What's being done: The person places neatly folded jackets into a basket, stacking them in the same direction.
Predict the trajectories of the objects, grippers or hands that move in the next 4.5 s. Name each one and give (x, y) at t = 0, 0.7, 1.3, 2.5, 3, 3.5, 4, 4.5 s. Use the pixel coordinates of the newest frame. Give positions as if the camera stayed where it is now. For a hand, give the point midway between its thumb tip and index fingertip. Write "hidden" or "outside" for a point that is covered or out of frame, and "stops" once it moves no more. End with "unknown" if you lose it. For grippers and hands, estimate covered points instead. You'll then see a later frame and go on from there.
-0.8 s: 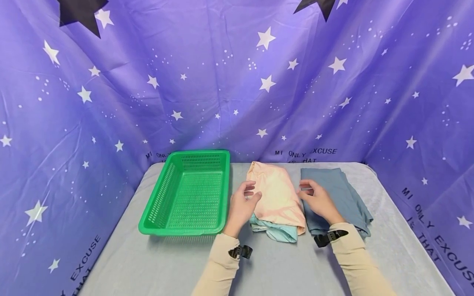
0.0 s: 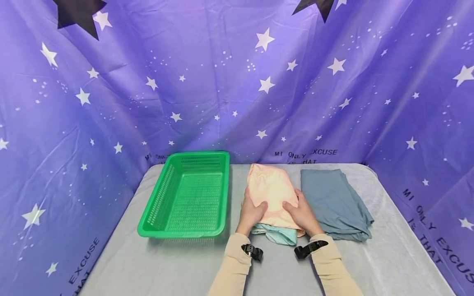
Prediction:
folded peach and mint jacket bundle: (273, 203) (272, 204) (272, 204) (273, 203) (273, 200) (271, 199) (264, 196) (252, 192)
left hand: (259, 194) (257, 193) (257, 194) (260, 192) (260, 189) (257, 186) (249, 182) (236, 177)
right hand: (294, 196) (292, 197) (292, 198) (293, 192) (294, 188) (293, 187) (287, 184) (276, 179)

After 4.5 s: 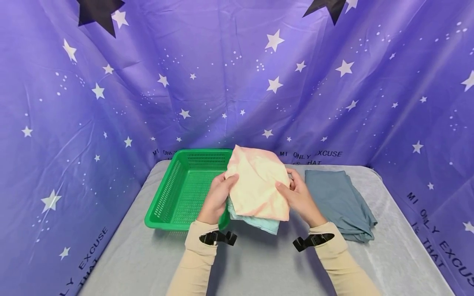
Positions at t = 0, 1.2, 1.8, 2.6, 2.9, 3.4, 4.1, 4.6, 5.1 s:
folded peach and mint jacket bundle: (258, 188) (221, 176) (207, 180) (205, 183) (206, 182) (206, 184) (205, 189) stops
left hand: (243, 174) (205, 161) (198, 166) (197, 172) (199, 173) (201, 175) (199, 183) (194, 179) (194, 178)
right hand: (281, 177) (247, 164) (231, 168) (226, 169) (228, 169) (227, 169) (222, 181) (215, 199) (217, 209)

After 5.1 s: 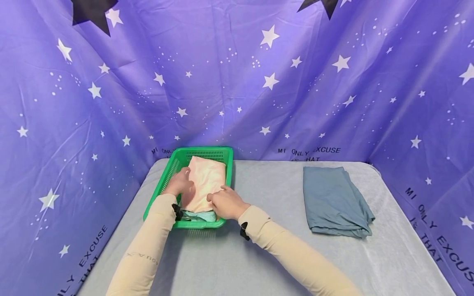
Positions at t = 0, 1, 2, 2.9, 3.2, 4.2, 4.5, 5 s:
left hand: (192, 176) (198, 176) (277, 191) (313, 204) (313, 201) (316, 202) (318, 202) (320, 198)
right hand: (214, 206) (218, 197) (330, 190) (374, 205) (370, 203) (361, 203) (361, 201) (360, 199)

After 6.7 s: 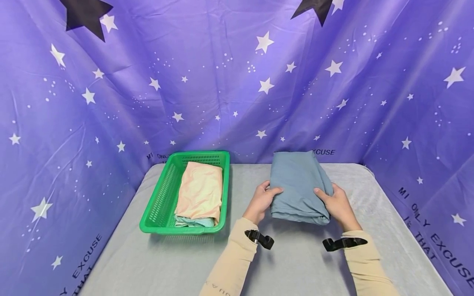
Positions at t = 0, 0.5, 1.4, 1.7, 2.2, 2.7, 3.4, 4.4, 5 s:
folded blue-gray jacket: (299, 187) (291, 185) (267, 182) (261, 180) (245, 182) (226, 184) (206, 180) (199, 181) (199, 187)
left hand: (286, 186) (276, 184) (250, 178) (245, 178) (230, 178) (210, 180) (189, 177) (181, 177) (185, 179)
right hand: (322, 185) (313, 185) (290, 182) (283, 181) (268, 184) (248, 185) (227, 182) (222, 183) (217, 193)

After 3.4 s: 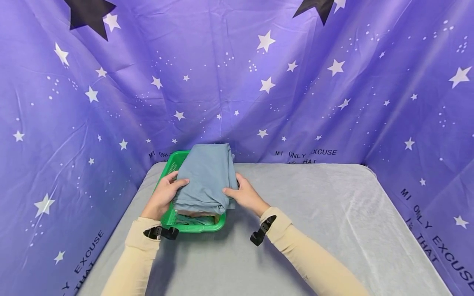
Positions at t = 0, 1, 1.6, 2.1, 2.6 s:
folded blue-gray jacket: (207, 178) (200, 180) (200, 186) stops
left hand: (190, 176) (182, 176) (186, 178) (194, 185) (197, 188)
right hand: (227, 181) (222, 182) (218, 192) (212, 201) (212, 206)

